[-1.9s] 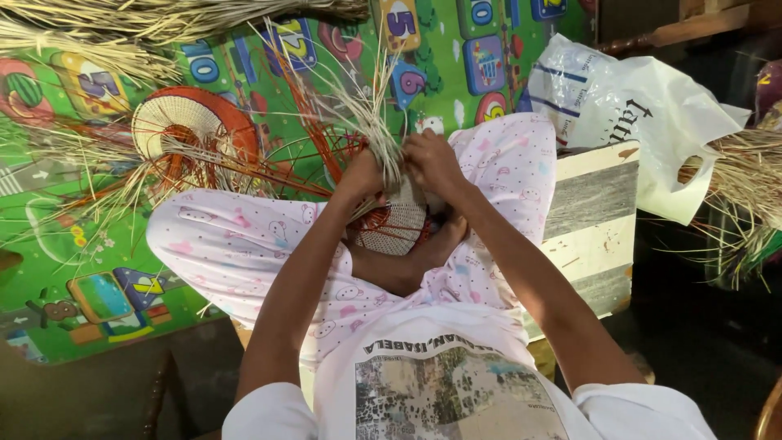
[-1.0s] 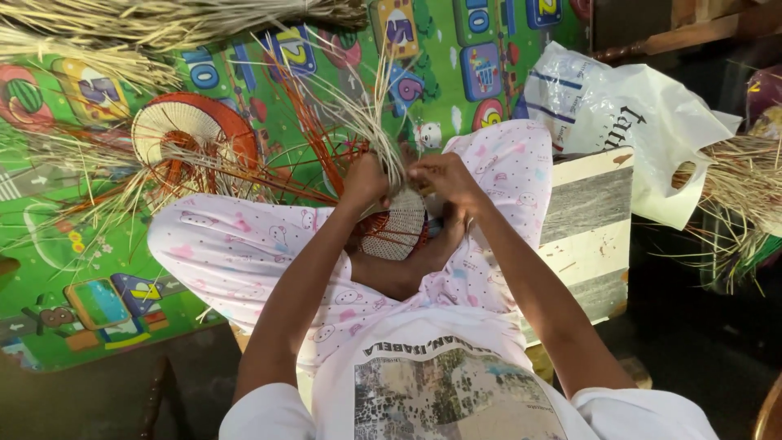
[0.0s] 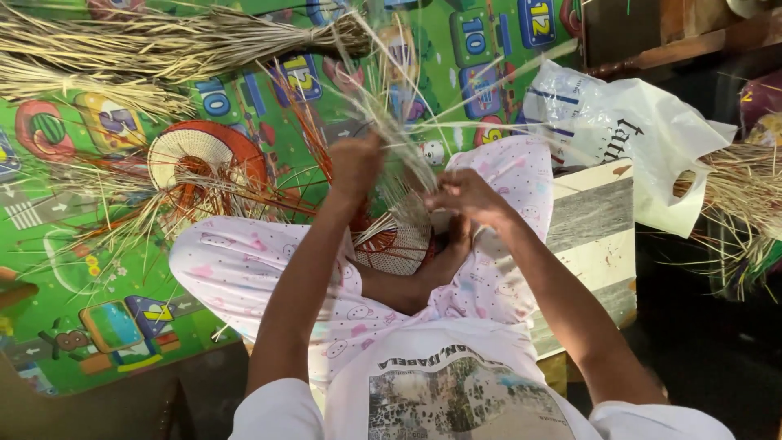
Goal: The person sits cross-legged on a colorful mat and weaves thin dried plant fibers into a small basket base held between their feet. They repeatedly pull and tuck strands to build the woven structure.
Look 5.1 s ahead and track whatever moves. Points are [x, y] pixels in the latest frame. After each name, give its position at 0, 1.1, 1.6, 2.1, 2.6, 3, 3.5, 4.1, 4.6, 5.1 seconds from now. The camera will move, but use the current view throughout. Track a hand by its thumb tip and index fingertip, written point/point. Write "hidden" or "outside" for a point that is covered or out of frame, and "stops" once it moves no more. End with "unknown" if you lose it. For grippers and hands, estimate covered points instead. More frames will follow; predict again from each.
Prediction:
left hand: [378, 150]/[373, 148] [301, 82]/[249, 75] [406, 181]/[401, 179] [402, 188]/[396, 191] [400, 181]/[396, 181] [401, 180]/[381, 176] [397, 181]/[391, 172] [395, 188]/[385, 176] [404, 177]/[389, 176] [396, 181]/[393, 170]
right hand: [425, 214]/[426, 204] [608, 399]/[574, 405] [435, 191]/[431, 190] [466, 112]/[462, 116] [408, 170]/[405, 176] [415, 167]/[415, 178] [413, 163]/[409, 170] [411, 171]/[409, 176] [429, 141]/[417, 149] [417, 158]/[416, 169]

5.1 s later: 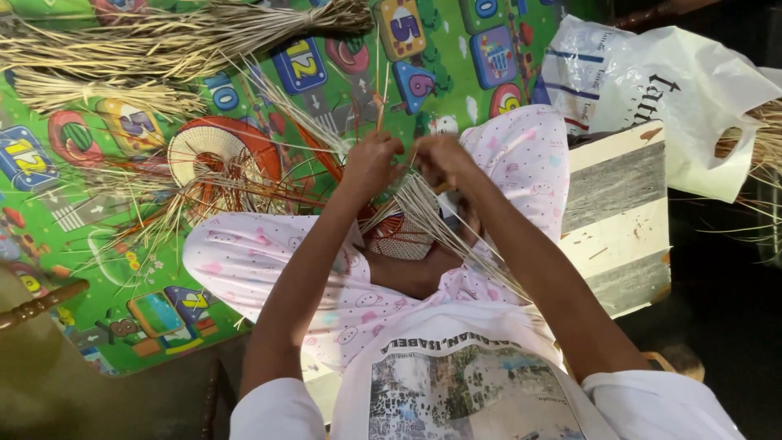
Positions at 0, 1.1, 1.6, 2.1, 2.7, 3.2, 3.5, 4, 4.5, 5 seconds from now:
partly woven cream and red basket base with loose fibers: [401, 222] [387, 242] [397, 238] [390, 241] [398, 229] [395, 230] [393, 230] [398, 232] stops
left hand: [399, 164]/[395, 154] [356, 232]/[351, 233] [280, 239]/[275, 234] [310, 345]/[300, 363] [386, 207]/[392, 202] [383, 207]/[391, 201] [383, 203]/[385, 202] [387, 202]/[385, 211] [385, 199]/[382, 205] [392, 201]/[389, 206]
right hand: [416, 140]/[416, 152] [382, 238]/[378, 235] [386, 240]/[379, 235] [399, 200]/[377, 191] [388, 201]/[393, 194] [387, 207]/[395, 200] [366, 137]/[358, 138] [387, 204]/[385, 187] [379, 196]/[380, 177] [384, 187]/[402, 183]

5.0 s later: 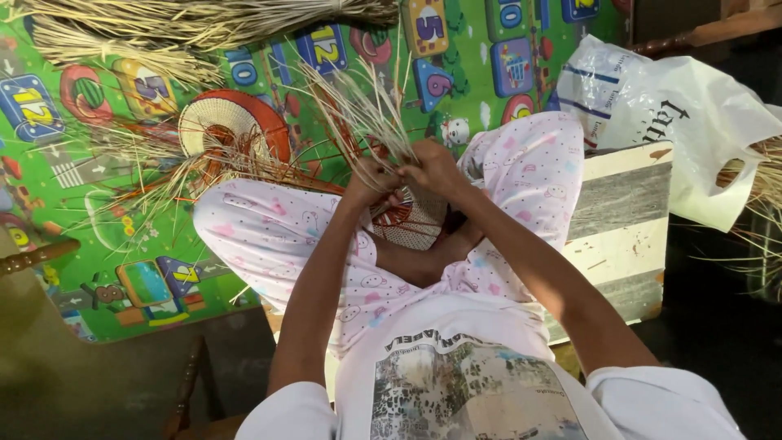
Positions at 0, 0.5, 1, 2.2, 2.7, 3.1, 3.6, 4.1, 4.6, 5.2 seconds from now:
left hand: [405, 182]/[402, 186] [401, 176]/[400, 180] [406, 169]/[404, 166] [410, 175]/[406, 168] [412, 170]/[404, 153] [409, 169]/[404, 161] [411, 166]/[408, 159] [412, 160]/[409, 147] [417, 155]/[413, 137] [411, 174]/[407, 166]
right hand: [397, 169]/[415, 167] [401, 173]/[408, 167] [391, 151]/[398, 144] [416, 167]/[414, 166] [409, 167]/[414, 162] [395, 147]/[401, 150] [406, 145]/[410, 147] [414, 156]/[416, 153] [410, 163]/[418, 164] [409, 145]/[414, 143]

